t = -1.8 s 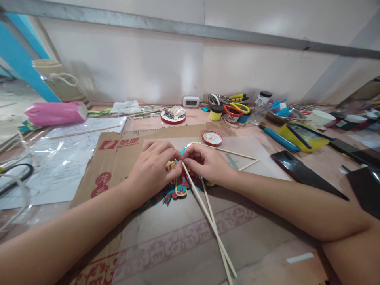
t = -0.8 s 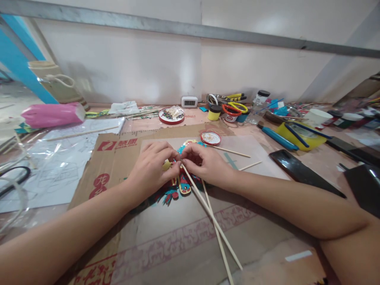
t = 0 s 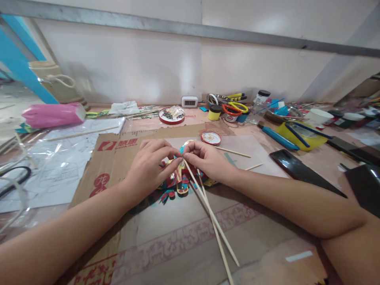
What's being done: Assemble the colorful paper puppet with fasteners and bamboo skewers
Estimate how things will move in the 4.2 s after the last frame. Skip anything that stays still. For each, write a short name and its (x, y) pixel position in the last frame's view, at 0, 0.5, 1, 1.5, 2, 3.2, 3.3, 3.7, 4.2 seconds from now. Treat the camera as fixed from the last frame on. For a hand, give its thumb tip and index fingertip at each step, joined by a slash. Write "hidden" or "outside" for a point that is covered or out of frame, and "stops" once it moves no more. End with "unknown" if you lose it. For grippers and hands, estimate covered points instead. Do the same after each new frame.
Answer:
left hand: (180, 158)/(179, 159) (179, 158)/(177, 160) (177, 158)/(176, 161) (179, 161)/(177, 164) (180, 167)/(179, 169) (178, 160)/(178, 165) (178, 162)/(178, 166) (180, 164)/(179, 166) (178, 159)/(178, 162)
right hand: (182, 155)/(185, 156) (181, 155)/(184, 156) (182, 160)/(184, 158) (186, 163)/(185, 163) (186, 169)/(182, 171) (186, 165)/(186, 164) (187, 166)/(187, 167) (188, 170)/(187, 171) (182, 159)/(183, 163)

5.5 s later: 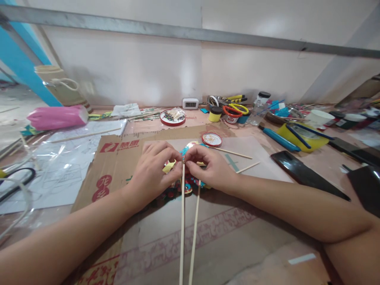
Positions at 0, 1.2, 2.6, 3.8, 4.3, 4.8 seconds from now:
right hand: (187, 166)/(186, 164) (190, 168)/(189, 170) (189, 167)/(188, 168) (189, 169)/(188, 167) (189, 173)/(188, 169) (192, 157)/(192, 157)

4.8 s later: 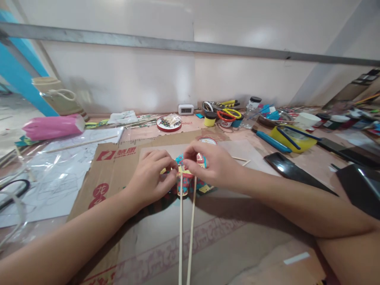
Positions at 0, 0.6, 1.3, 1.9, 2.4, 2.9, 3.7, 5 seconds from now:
colorful paper puppet with bamboo skewers: (188, 174) (189, 170) (186, 171) (175, 176) (157, 168) (124, 125) (9, 95) (133, 101)
small red-rimmed dish of fasteners: (207, 142) (205, 143) (189, 124) (186, 120) (186, 120) hidden hidden hidden
left hand: (176, 169)/(176, 174) (178, 165)/(175, 173) (172, 163)/(175, 165) (156, 180)/(154, 170) (118, 113)/(126, 121) (37, 59)/(83, 75) unknown
right hand: (187, 163)/(187, 162) (211, 149)/(210, 150) (187, 132)/(189, 126) (188, 170)/(183, 150) (165, 153)/(162, 137) (111, 71)/(122, 86) (82, 45)/(126, 60) (121, 99)/(128, 101)

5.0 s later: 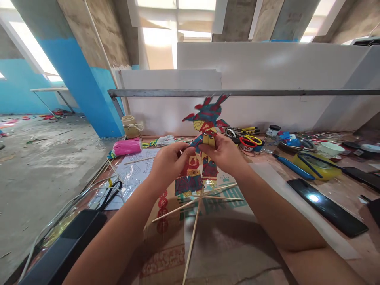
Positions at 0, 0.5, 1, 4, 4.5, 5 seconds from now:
colorful paper puppet with bamboo skewers: (203, 146) (187, 130) (142, 119) (160, 137) stops
drink bottle with rope loop: (132, 130) (132, 130) (132, 130) (128, 129) (129, 119) (218, 200)
cream bottle cap: (128, 120) (128, 120) (128, 120) (115, 120) (110, 102) (206, 173)
left hand: (194, 150)/(192, 157) (168, 131)/(169, 136) (151, 121)/(157, 134) unknown
right hand: (199, 146)/(198, 145) (195, 147)/(192, 135) (196, 163)/(183, 147) (129, 121)/(131, 121) (146, 85)/(143, 95) (245, 159)/(243, 178)

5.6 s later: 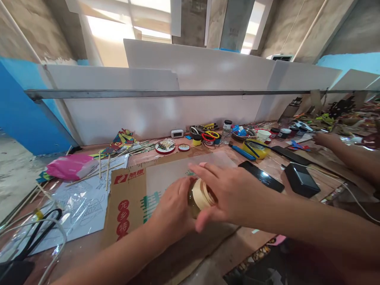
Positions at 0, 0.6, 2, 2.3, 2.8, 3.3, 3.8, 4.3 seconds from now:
drink bottle with rope loop: (198, 202) (186, 192) (180, 191) (181, 189) (180, 189) (180, 189) (180, 187) (184, 197)
cream bottle cap: (204, 194) (190, 183) (179, 180) (185, 180) (187, 181) (184, 178) (200, 142) (226, 170)
left hand: (205, 218)/(197, 180) (193, 204)/(193, 177) (185, 211)/(189, 172) (186, 207)/(186, 170) (188, 208)/(188, 170) (186, 210)/(187, 170) (184, 208)/(183, 171) (190, 219)/(183, 171)
right hand: (199, 231)/(191, 172) (183, 187)/(180, 176) (191, 212)/(179, 197) (185, 194)/(174, 168) (186, 203)/(180, 164) (184, 214)/(173, 163) (203, 146)/(194, 129) (239, 169)/(212, 154)

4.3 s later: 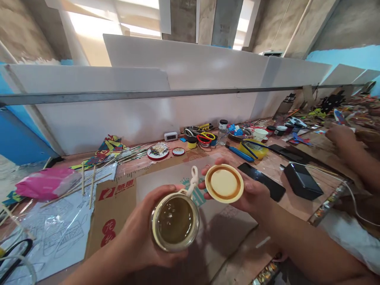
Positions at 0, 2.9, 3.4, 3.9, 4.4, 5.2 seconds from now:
drink bottle with rope loop: (175, 222) hidden hidden (186, 233) (188, 216) (191, 219)
cream bottle cap: (224, 184) hidden hidden (235, 181) (231, 192) (202, 208)

